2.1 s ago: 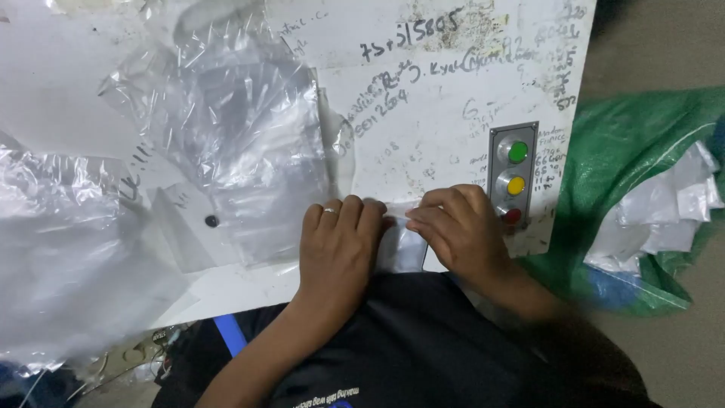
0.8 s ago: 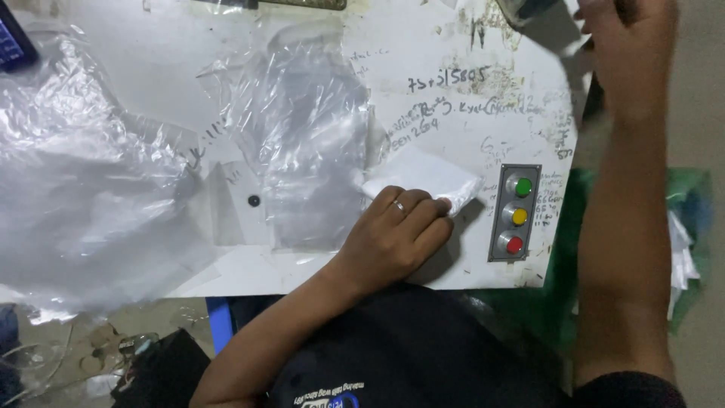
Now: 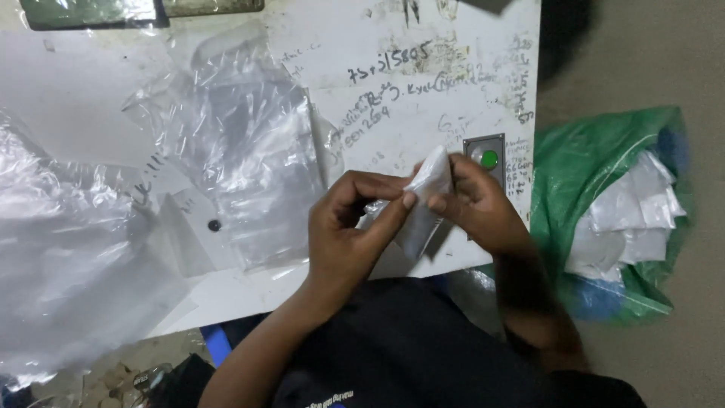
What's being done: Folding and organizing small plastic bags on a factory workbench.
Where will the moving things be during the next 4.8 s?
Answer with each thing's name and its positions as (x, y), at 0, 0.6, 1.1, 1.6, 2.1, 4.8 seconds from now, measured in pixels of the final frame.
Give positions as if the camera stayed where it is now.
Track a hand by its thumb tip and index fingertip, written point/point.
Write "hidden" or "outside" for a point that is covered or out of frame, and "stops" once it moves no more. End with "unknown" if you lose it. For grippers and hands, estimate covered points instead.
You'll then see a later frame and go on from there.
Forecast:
folded plastic bag packet: (424, 204) (445, 125) stops
stack of clear plastic bags: (252, 164) (252, 164) (315, 155) (343, 286) (335, 302) (380, 207)
left hand: (414, 199)/(400, 196) (247, 211)/(232, 202) (303, 220)/(272, 205) (328, 284)/(307, 320) (324, 323)/(325, 311) unknown
right hand: (422, 201)/(421, 171) (310, 205)/(334, 158) (334, 231)/(349, 174) (373, 271)/(359, 250) (296, 235)/(271, 206) (397, 237)/(380, 182)

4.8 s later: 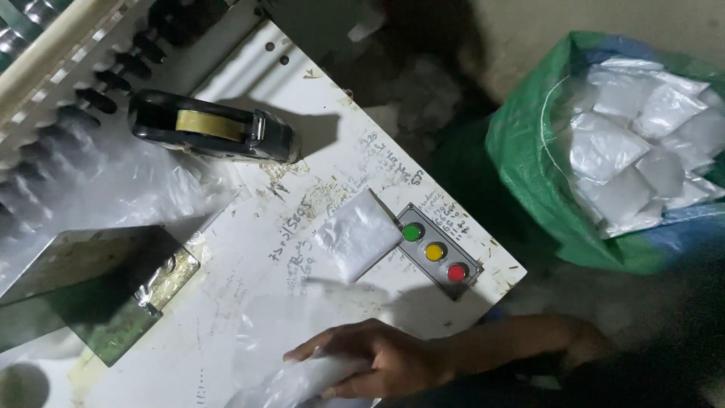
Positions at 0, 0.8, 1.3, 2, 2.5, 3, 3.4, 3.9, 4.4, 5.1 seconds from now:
stack of clear plastic bags: (297, 380) (336, 359) (327, 369) (314, 387) (303, 389) (280, 401) (276, 382) (294, 355) (282, 351) (336, 381)
single clear plastic bag: hidden (292, 339) (277, 377) (284, 388) (276, 384) outside (259, 393) (285, 363) (277, 355) (327, 384)
right hand: (329, 387)/(299, 350) (335, 365)/(336, 353) (315, 370)/(323, 358) (321, 401)/(312, 377) (321, 392)/(305, 387) (318, 392)/(295, 385) (334, 368)/(323, 359) (313, 316)/(305, 310) (292, 358)/(297, 335) (341, 373)/(301, 343)

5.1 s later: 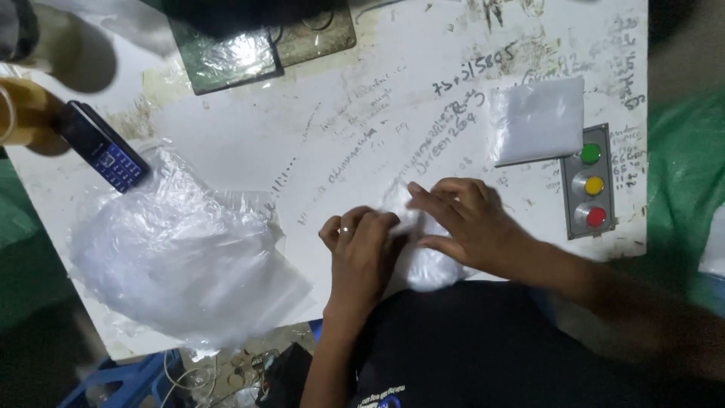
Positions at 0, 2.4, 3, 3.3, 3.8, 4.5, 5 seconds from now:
stack of clear plastic bags: (421, 244) (378, 225) (440, 202) (556, 98) hidden hidden (532, 137)
single clear plastic bag: (421, 240) (378, 225) (440, 202) (556, 98) hidden hidden (532, 137)
stack of clear plastic bags: hidden hidden hidden hidden outside (554, 62) (454, 319)
stack of clear plastic bags: hidden hidden hidden hidden outside (351, 215) (363, 202)
left hand: (409, 230)/(395, 218) (383, 250)/(379, 265) (433, 218)/(423, 230) (358, 147)/(367, 146) outside (309, 186)/(304, 153) (406, 312)/(377, 282)
right hand: (421, 240)/(413, 191) outside (449, 204)/(465, 179) (559, 137)/(559, 111) outside (574, 80)/(583, 36) (481, 358)/(453, 325)

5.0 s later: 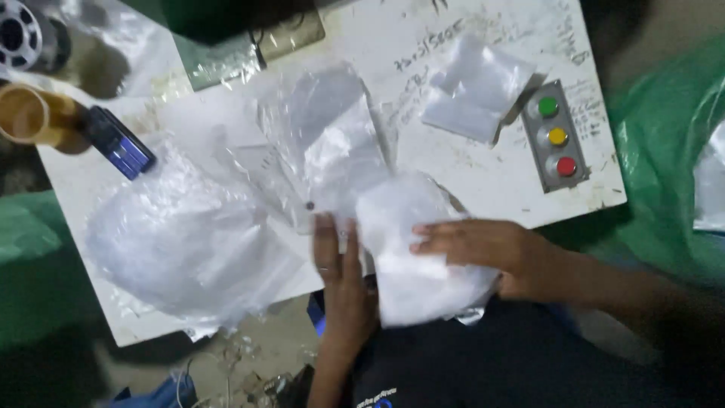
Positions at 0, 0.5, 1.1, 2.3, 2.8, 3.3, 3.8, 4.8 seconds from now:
stack of clear plastic bags: (421, 249) (419, 293) (371, 246) (446, 228) (435, 236) (435, 237) (420, 248) (424, 223)
single clear plastic bag: hidden hidden (277, 265) (293, 243) (283, 252) (285, 240) (360, 216) (380, 208)
left hand: (385, 262)/(352, 227) (422, 329)/(383, 266) (370, 259)/(371, 249) (276, 242)/(270, 252) (270, 255)/(246, 271) (289, 248)/(277, 246) (369, 228)/(378, 234) (414, 215)/(411, 210)
right hand: (451, 286)/(420, 252) (436, 274)/(414, 279) (391, 292)/(390, 252) (436, 238)/(449, 218) (431, 249)/(438, 233) (439, 253)/(440, 231) (424, 255)/(423, 242) (439, 241)/(419, 220)

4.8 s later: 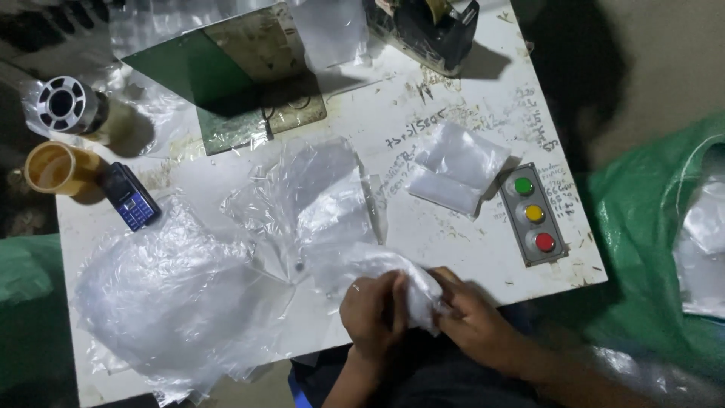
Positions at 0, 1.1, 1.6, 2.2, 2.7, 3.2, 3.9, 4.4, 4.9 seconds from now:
stack of clear plastic bags: (410, 289) (452, 236) (429, 244) (437, 276) (446, 267) (413, 209) (428, 202) (473, 132) (459, 140)
stack of clear plastic bags: (328, 198) (328, 198) (328, 198) (328, 198) (328, 198) (328, 198) (328, 198) (328, 198) (336, 178)
single clear plastic bag: (368, 272) (449, 236) (429, 241) (437, 277) (446, 269) (413, 209) (428, 202) (473, 132) (459, 140)
left hand: (400, 281)/(397, 276) (446, 270)/(441, 240) (416, 237)/(408, 218) (420, 261)/(414, 249) (432, 273)/(431, 267) (426, 234)/(423, 243) (436, 219)/(436, 226) (313, 206)/(293, 208) (342, 213)/(315, 195)
right hand: (425, 309)/(406, 286) (471, 237)/(471, 244) (433, 298)/(427, 252) (445, 271)/(439, 251) (456, 274)/(453, 260) (523, 30)/(530, 33) (459, 216)/(465, 241) (435, 197)/(451, 153) (370, 237)/(393, 151)

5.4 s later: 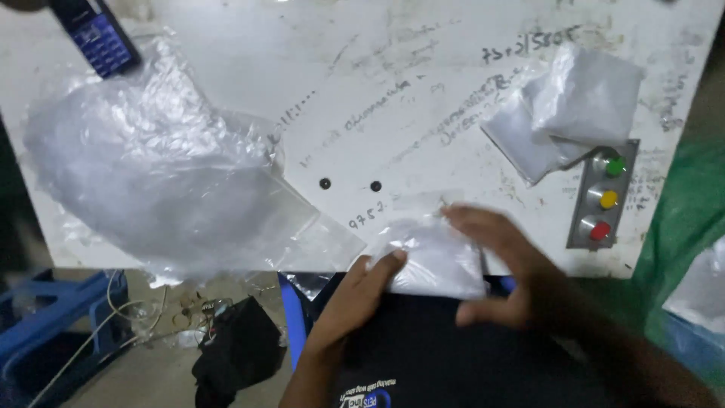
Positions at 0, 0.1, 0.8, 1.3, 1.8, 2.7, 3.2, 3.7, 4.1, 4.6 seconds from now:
stack of clear plastic bags: (428, 255) (437, 260) (451, 204) (493, 200) (476, 203) (435, 209) (414, 201) (429, 193) (431, 160) (421, 218)
single clear plastic bag: (317, 236) (317, 236) (303, 230) (318, 194) (320, 183) (412, 207) (369, 186) (410, 192) (432, 159) (425, 215)
small clear plastic bag: hidden hidden (254, 144) (282, 114) (305, 99) stops
left hand: (403, 248)/(414, 278) (424, 242)/(392, 281) (307, 212)/(294, 206) (338, 205)/(326, 211) (348, 211)/(343, 226) (348, 184)/(373, 201) (410, 193)/(409, 197) (448, 207)/(437, 197) (423, 198)/(421, 163) (413, 212)/(411, 205)
right hand: (456, 324)/(455, 223) (428, 314)/(424, 260) (442, 215)/(446, 190) (481, 208)/(500, 175) (472, 213)/(490, 180) (447, 225)/(453, 197) (428, 212)/(421, 175) (443, 183)/(451, 200) (438, 181)/(447, 163) (430, 231)/(443, 183)

